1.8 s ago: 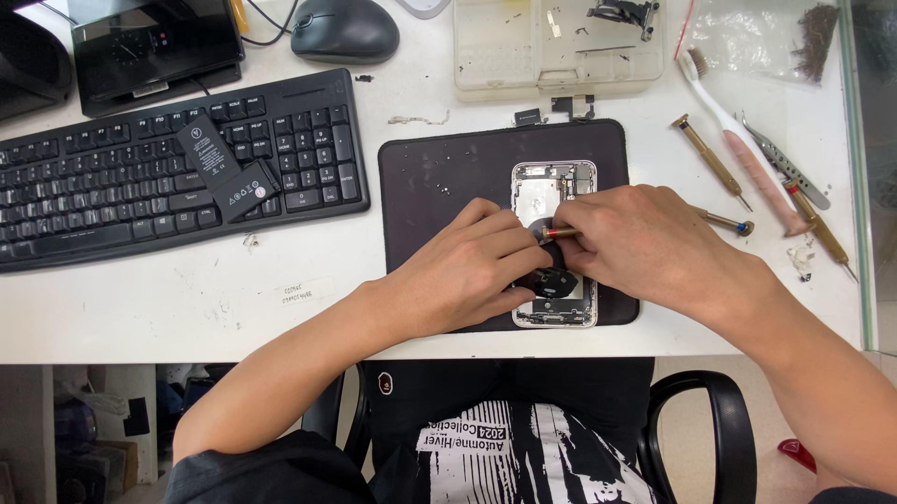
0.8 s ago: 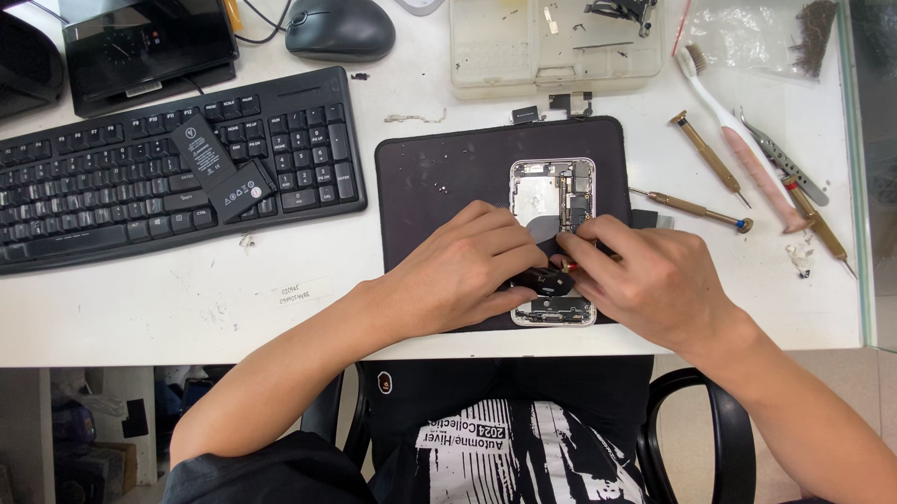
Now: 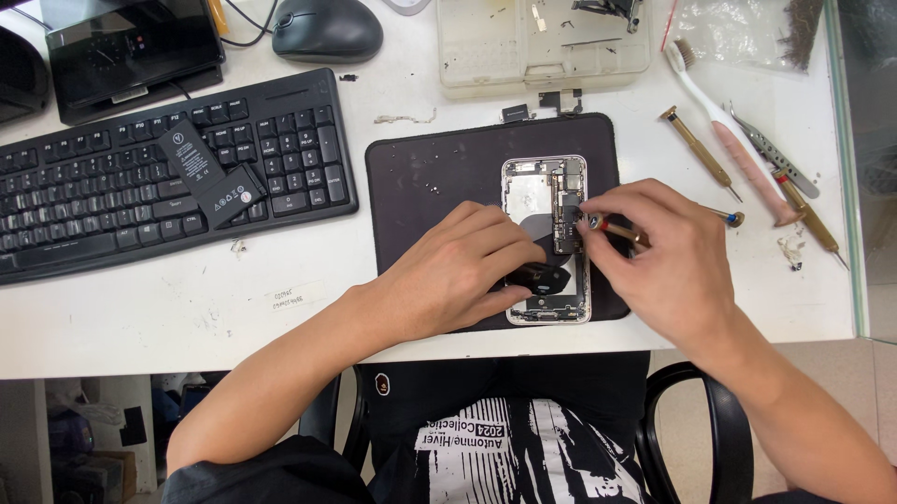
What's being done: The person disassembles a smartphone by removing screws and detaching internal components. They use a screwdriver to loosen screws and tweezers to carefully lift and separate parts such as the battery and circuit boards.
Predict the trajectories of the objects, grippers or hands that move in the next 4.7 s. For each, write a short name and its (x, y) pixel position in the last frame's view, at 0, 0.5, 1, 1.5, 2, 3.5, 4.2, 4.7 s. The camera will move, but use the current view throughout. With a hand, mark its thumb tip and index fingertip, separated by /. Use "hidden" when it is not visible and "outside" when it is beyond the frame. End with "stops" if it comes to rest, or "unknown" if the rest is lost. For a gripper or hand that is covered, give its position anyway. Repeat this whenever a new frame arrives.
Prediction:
brass screwdriver with red collar: (619, 231) (638, 283) (637, 286) (636, 283) (633, 280) (636, 282) (631, 283) (628, 284)
round black charging coil: (542, 277) (540, 266) (548, 239) (549, 237) (545, 235) (553, 235) (552, 240) (541, 242)
left hand: (523, 301)/(536, 261) (524, 280)/(543, 237) (525, 247)/(535, 227) (537, 236)/(547, 209) (533, 237)/(547, 203) (549, 278)/(568, 204) (563, 277)/(566, 186) (535, 283)/(530, 209)
right hand: (590, 227)/(593, 204) (612, 264)/(615, 241) (615, 266)/(615, 245) (614, 265)/(614, 245) (616, 267)/(615, 246) (619, 270)/(615, 248) (615, 275)/(610, 251) (612, 276)/(607, 253)

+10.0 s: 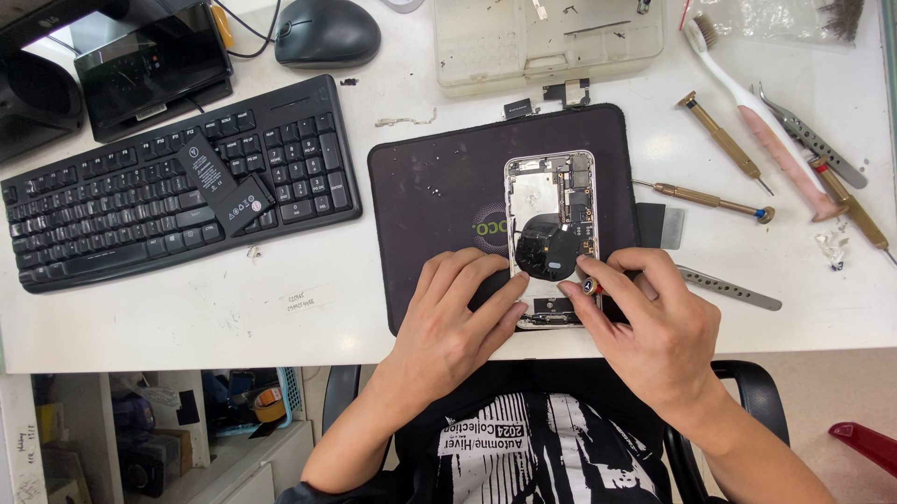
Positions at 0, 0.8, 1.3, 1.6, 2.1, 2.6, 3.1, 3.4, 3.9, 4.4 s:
brass screwdriver with red collar: (601, 290) (599, 294) (599, 295) (598, 294) (600, 293) (601, 293) (600, 300) (582, 327) (608, 263) (601, 246)
round black charging coil: (548, 251) (548, 251) (548, 251) (548, 251) (548, 251) (548, 251) (545, 260) (536, 264) (529, 260) (538, 253)
left hand: (520, 310)/(521, 278) (519, 310)/(518, 277) (520, 310)/(519, 277) (519, 309)/(523, 278) (523, 310)/(523, 283) (523, 310)/(523, 283) (527, 317)/(523, 296) (536, 310)/(518, 281) (528, 278)/(519, 254) (528, 290)/(518, 266)
right hand: (570, 288)/(588, 261) (569, 290)/(586, 265) (570, 290)/(585, 265) (573, 291)/(587, 260) (579, 287)/(586, 262) (580, 288)/(586, 260) (583, 291)/(582, 272) (583, 313)/(558, 278) (583, 252)/(591, 235) (577, 241)/(595, 240)

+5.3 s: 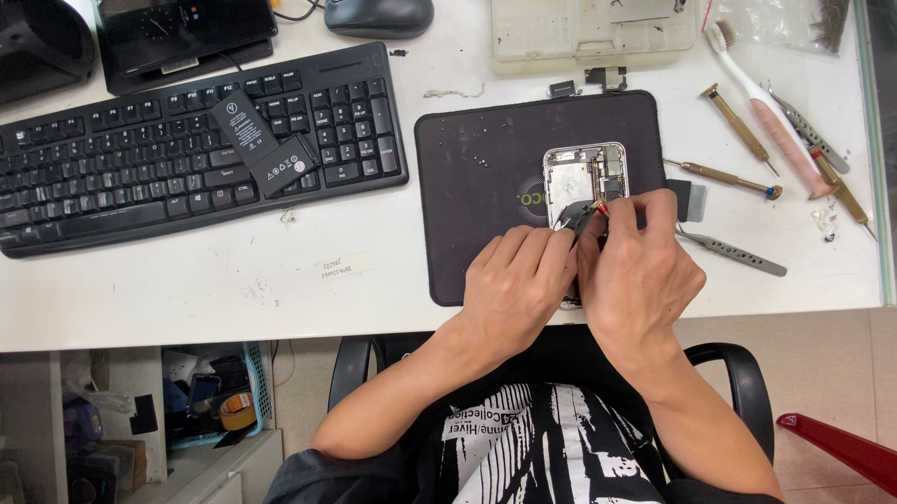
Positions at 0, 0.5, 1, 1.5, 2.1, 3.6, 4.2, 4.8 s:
brass screwdriver with red collar: (604, 211) (615, 224) (618, 232) (615, 243) (650, 255) (654, 239) (657, 243) (635, 247)
round black charging coil: (579, 223) (578, 222) (580, 222) (583, 228) (590, 245) (599, 263) (600, 263) (603, 272)
left hand: (569, 254)/(564, 239) (572, 248)/(563, 245) (571, 244)/(563, 240) (572, 247)/(562, 240) (568, 274)/(572, 237) (611, 305)/(606, 237) (604, 302)/(597, 237) (607, 305)/(590, 235)
right hand: (600, 220)/(614, 221) (606, 228)/(615, 217) (597, 240)/(605, 203) (604, 245)/(603, 217) (625, 242)/(636, 198) (625, 238)/(631, 198) (631, 244)/(628, 221) (626, 257)/(623, 236)

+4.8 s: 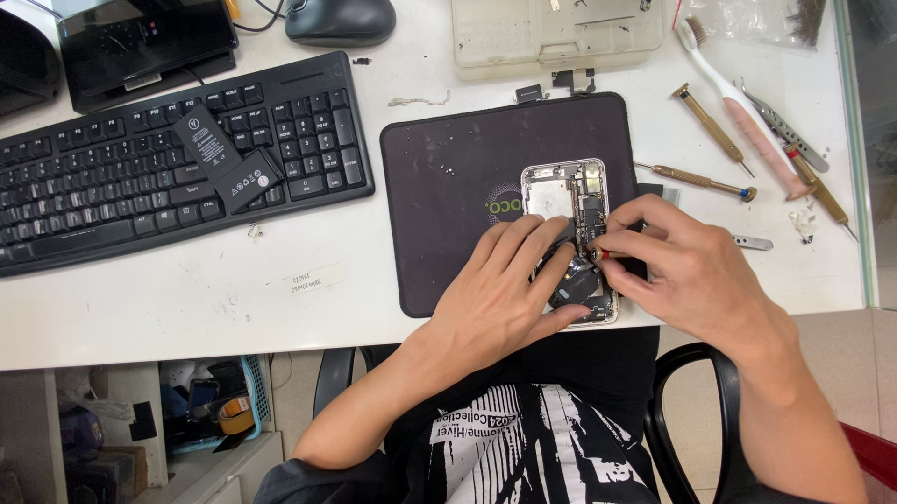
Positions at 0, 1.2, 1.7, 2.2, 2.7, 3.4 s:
brass screwdriver with red collar: (611, 255) (615, 224) (588, 219) (576, 223) (623, 227) (613, 202)
right hand: (603, 265)/(599, 244) (588, 209)/(597, 193) (582, 224)/(592, 205) (579, 225)/(594, 211) (585, 213)/(611, 184) (585, 190)/(605, 164)

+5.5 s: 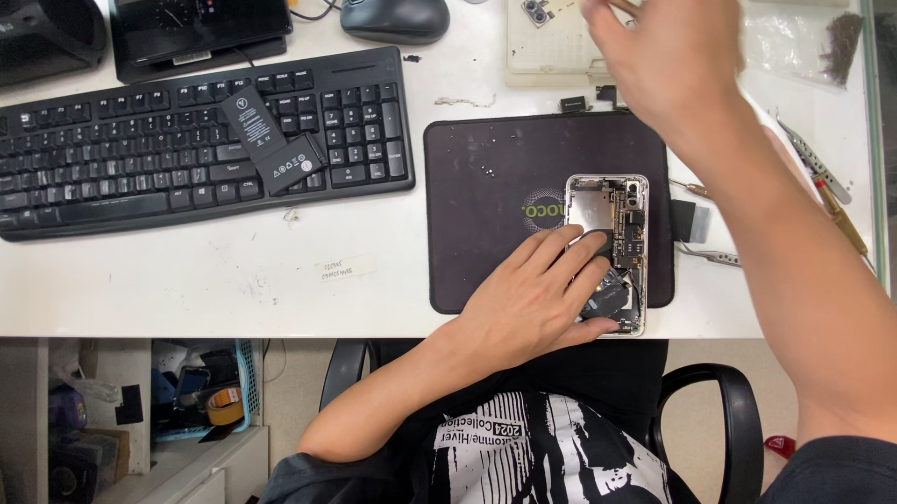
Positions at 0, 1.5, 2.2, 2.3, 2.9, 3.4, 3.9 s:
brass screwdriver with red collar: (625, 7) (605, 187) (621, 190) (638, 192) (651, 189) (658, 192) (666, 184)
right hand: (615, 26)/(620, 19) (613, 202)/(628, 211) (613, 193)/(627, 190) (619, 186)/(632, 187) (627, 184)/(639, 201) (622, 186)/(639, 189) (639, 179)/(644, 171)

